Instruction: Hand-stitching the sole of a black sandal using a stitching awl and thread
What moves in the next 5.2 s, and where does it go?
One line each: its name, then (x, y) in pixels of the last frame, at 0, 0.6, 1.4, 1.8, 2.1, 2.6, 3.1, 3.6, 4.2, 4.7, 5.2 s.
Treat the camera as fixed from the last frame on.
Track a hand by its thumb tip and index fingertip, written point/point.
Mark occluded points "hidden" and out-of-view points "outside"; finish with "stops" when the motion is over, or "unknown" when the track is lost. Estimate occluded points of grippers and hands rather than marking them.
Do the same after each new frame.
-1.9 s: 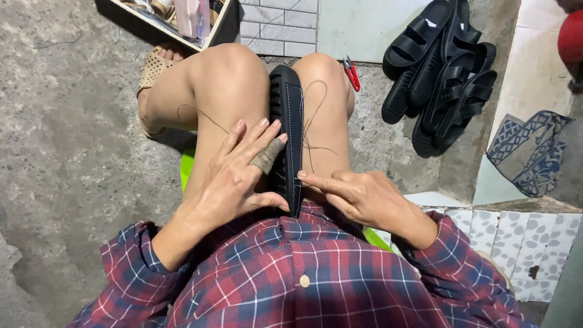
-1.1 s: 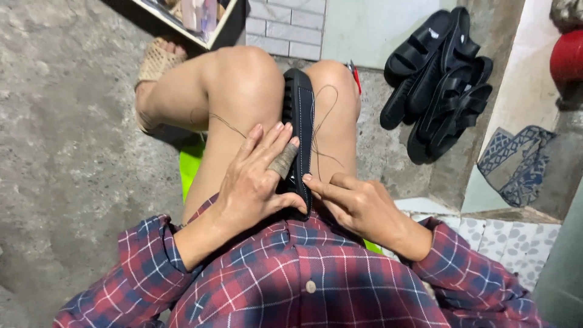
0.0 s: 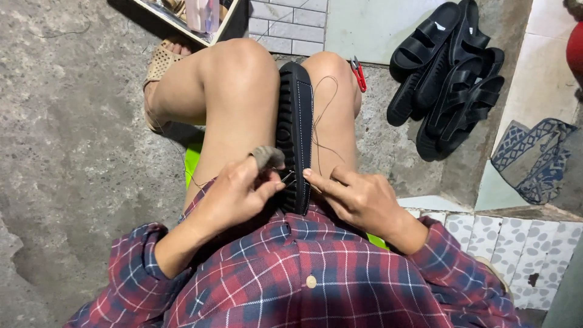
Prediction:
stitching awl with wooden handle: (314, 184) (339, 192) (325, 200) (461, 208) (334, 196) (334, 179) (332, 181) (322, 179) (315, 176) stops
dark stitching thread: (316, 146) (320, 157) (315, 147) (329, 178) (321, 162) (321, 156) (297, 147) (313, 150) stops
left hand: (283, 186)/(281, 160) (309, 187)/(306, 179) (295, 199)/(284, 195) (272, 195)/(274, 196) (285, 122)/(299, 132) outside/(334, 38) (214, 36)/(185, 47) (291, 197)/(288, 120) (304, 193)/(283, 127) (284, 194)/(280, 150) (288, 193)/(295, 187)
right hand: (326, 191)/(305, 176) (355, 202)/(344, 198) (340, 207)/(329, 206) (475, 194)/(488, 169) (325, 195)/(324, 192) (312, 185)/(317, 187) (341, 185)/(321, 164) (339, 187)/(311, 168) (329, 183)/(308, 166) (318, 184)/(304, 168) (321, 182)/(308, 171)

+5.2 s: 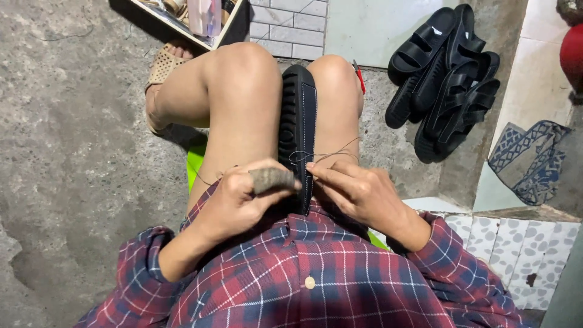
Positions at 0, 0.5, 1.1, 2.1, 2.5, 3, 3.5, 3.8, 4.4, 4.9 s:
stitching awl with wooden handle: (317, 179) (318, 178) (321, 178) (338, 189) (331, 188) (354, 214) (383, 187) (340, 182) (344, 161) (330, 175)
dark stitching thread: (314, 155) (318, 146) (319, 146) (336, 158) (333, 157) (329, 172) (325, 181) (339, 140) (339, 110) (349, 105)
left hand: (292, 193)/(299, 187) (290, 179)/(285, 172) (288, 177)/(289, 165) (314, 187)/(296, 193) (303, 194)/(278, 199) (298, 190)/(275, 182) (287, 156)/(296, 166) (326, 81)/(313, 110) (304, 2)/(282, 35) (299, 191)/(297, 116)
right hand: (323, 183)/(310, 172) (323, 181)/(311, 170) (332, 184)/(311, 169) (346, 195)/(337, 195) (338, 195)/(328, 192) (363, 216)/(354, 223) (366, 193)/(361, 164) (319, 195)/(319, 195) (329, 163)/(325, 158) (339, 183)/(314, 163)

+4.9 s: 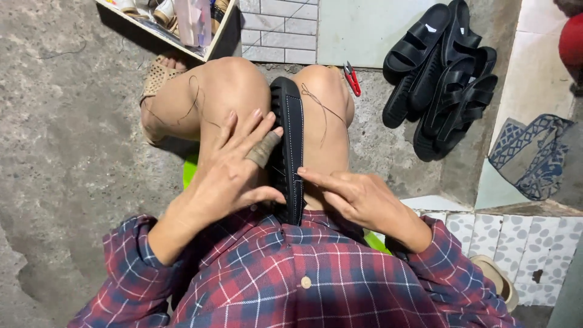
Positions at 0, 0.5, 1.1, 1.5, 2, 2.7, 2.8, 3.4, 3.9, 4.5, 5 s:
stitching awl with wooden handle: (317, 184) (320, 191) (311, 202) (310, 214) (308, 206) (337, 195) (346, 197) (327, 196) (332, 216) (331, 199) (328, 176)
dark stitching thread: (323, 111) (323, 111) (323, 111) (344, 196) (329, 149) (311, 193) (320, 193) (331, 190) (316, 195) (303, 194) (296, 170)
black sandal with white stitching: (288, 150) (294, 154) (296, 160) (290, 155) stops
left hand: (285, 203)/(279, 128) (300, 215)/(286, 143) (297, 225)/(273, 171) (250, 220)/(244, 224) (271, 230)/(278, 226) (283, 185)/(274, 173) (280, 185)/(280, 166) (295, 190)/(295, 172) (262, 202)/(225, 201) (269, 126)/(279, 147) (330, 4)/(316, 46)
right hand: (327, 191)/(301, 172) (334, 204)/(307, 180) (312, 205)/(297, 188) (317, 226)/(300, 206) (311, 210)/(295, 194) (354, 210)/(324, 191) (368, 213)/(341, 196) (333, 204)/(327, 202) (347, 220)/(334, 221) (318, 201)/(317, 186) (303, 184)/(307, 186)

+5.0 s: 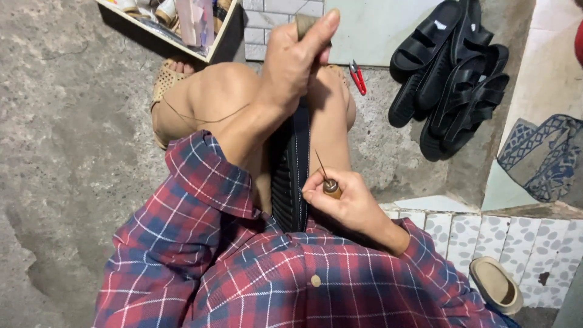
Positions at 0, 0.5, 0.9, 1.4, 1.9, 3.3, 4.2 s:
stitching awl with wooden handle: (330, 186) (320, 196) (319, 196) (316, 190) (306, 191) (367, 196) (330, 206)
dark stitching thread: (296, 187) (255, 163) (178, 124) (178, 124) (178, 124) (323, 204) (338, 205)
left hand: (332, 16)/(317, 58) (216, 111)/(199, 70) (287, 214)/(247, 185) (292, 213)/(267, 157) (289, 210)/(275, 142) (287, 186)/(288, 169) (308, 216)/(312, 208)
right hand: (304, 194)/(308, 196) (331, 205)/(306, 185) (330, 203)/(305, 182) (334, 203)/(302, 180) (308, 196)/(295, 180) (379, 217)/(350, 195) (332, 213)/(331, 214)

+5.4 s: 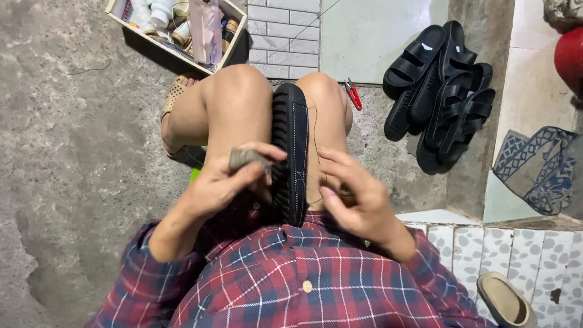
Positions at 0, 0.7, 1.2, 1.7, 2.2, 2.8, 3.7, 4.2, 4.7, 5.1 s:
stitching awl with wooden handle: (343, 190) (329, 197) (340, 186) (371, 191) (312, 217) (317, 218) (302, 188) (305, 185) (309, 183) (301, 182)
dark stitching thread: (314, 173) (305, 161) (306, 153) (317, 177) (289, 198) (283, 200) (324, 168) stops
left hand: (262, 168)/(270, 183) (284, 64)/(290, 103) (320, 11)/(307, 51) (320, 58)/(301, 86) (308, 78)/(291, 106) (310, 88)/(302, 115) (273, 216)/(233, 184) (279, 214)/(246, 182) (288, 204)/(250, 185) (288, 201)/(252, 181)
right hand: (324, 190)/(323, 165) (311, 192)/(301, 192) (315, 182)/(307, 178) (350, 197)/(343, 195) (294, 236)/(300, 218) (298, 232)/(301, 223) (317, 194)/(290, 177) (320, 193)/(293, 175) (323, 193)/(295, 172) (302, 187)/(287, 171)

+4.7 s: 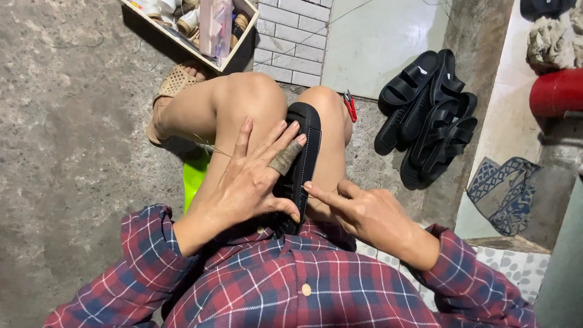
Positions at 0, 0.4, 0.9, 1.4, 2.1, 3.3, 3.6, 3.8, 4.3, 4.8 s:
stitching awl with wooden handle: (321, 197) (314, 195) (310, 203) (311, 199) (336, 222) (361, 209) (368, 205) (331, 215) (335, 190) (331, 203)
dark stitching thread: (211, 148) (211, 148) (213, 192) (279, 187) (324, 197) (329, 209) (305, 206) (303, 203) (304, 191) (289, 182)
left hand: (305, 218)/(265, 194) (303, 215)/(266, 190) (264, 219)/(265, 217) (276, 188)/(271, 181) (255, 181)/(236, 182) (261, 215)/(231, 214) (251, 210)/(270, 211) (272, 154)/(279, 176) (340, 20)/(327, 57) (216, 41)/(185, 50)
right hand: (333, 207)/(309, 185) (313, 199)/(303, 183) (310, 212)/(298, 196) (310, 208)/(298, 191) (347, 230)/(327, 221) (553, 259)/(561, 268) (359, 203)/(358, 174) (314, 215)/(314, 213) (309, 201)/(307, 201) (336, 204)/(324, 181)

